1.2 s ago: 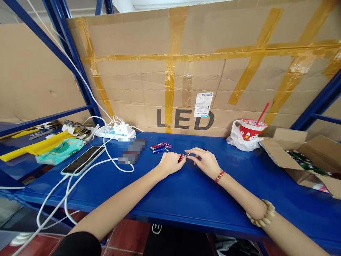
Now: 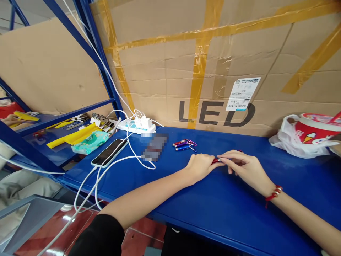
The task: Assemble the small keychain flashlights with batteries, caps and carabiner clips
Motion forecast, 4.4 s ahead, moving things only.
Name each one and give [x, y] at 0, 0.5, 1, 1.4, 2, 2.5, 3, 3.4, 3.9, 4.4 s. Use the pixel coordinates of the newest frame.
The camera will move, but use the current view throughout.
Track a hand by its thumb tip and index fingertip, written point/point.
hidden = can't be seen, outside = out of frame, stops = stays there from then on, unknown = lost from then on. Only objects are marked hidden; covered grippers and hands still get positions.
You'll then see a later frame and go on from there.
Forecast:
red keychain flashlight: [215, 161] [216, 161] [222, 159] [222, 163] [221, 159] stops
left hand: [223, 163]/[213, 166] [226, 166]/[213, 169] [222, 160]/[225, 162] [223, 164]/[221, 167] [225, 160]/[231, 160] [222, 156]/[227, 156] [221, 156]/[225, 157] [221, 157]/[224, 157] stops
right hand: [221, 159]/[217, 159] [221, 159]/[222, 163] [227, 158]/[228, 160] [227, 164]/[229, 166] [231, 156]/[234, 167] [230, 156]/[226, 154] [228, 156]/[221, 153] [227, 156]/[221, 154] [227, 157]/[223, 154] [226, 158]/[224, 156]

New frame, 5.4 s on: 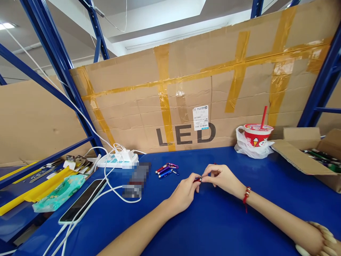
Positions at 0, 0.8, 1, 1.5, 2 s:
right hand: [199, 178]/[204, 179] [197, 177]/[204, 184] [199, 176]/[206, 185] [198, 176]/[199, 174] [201, 182]/[203, 182]

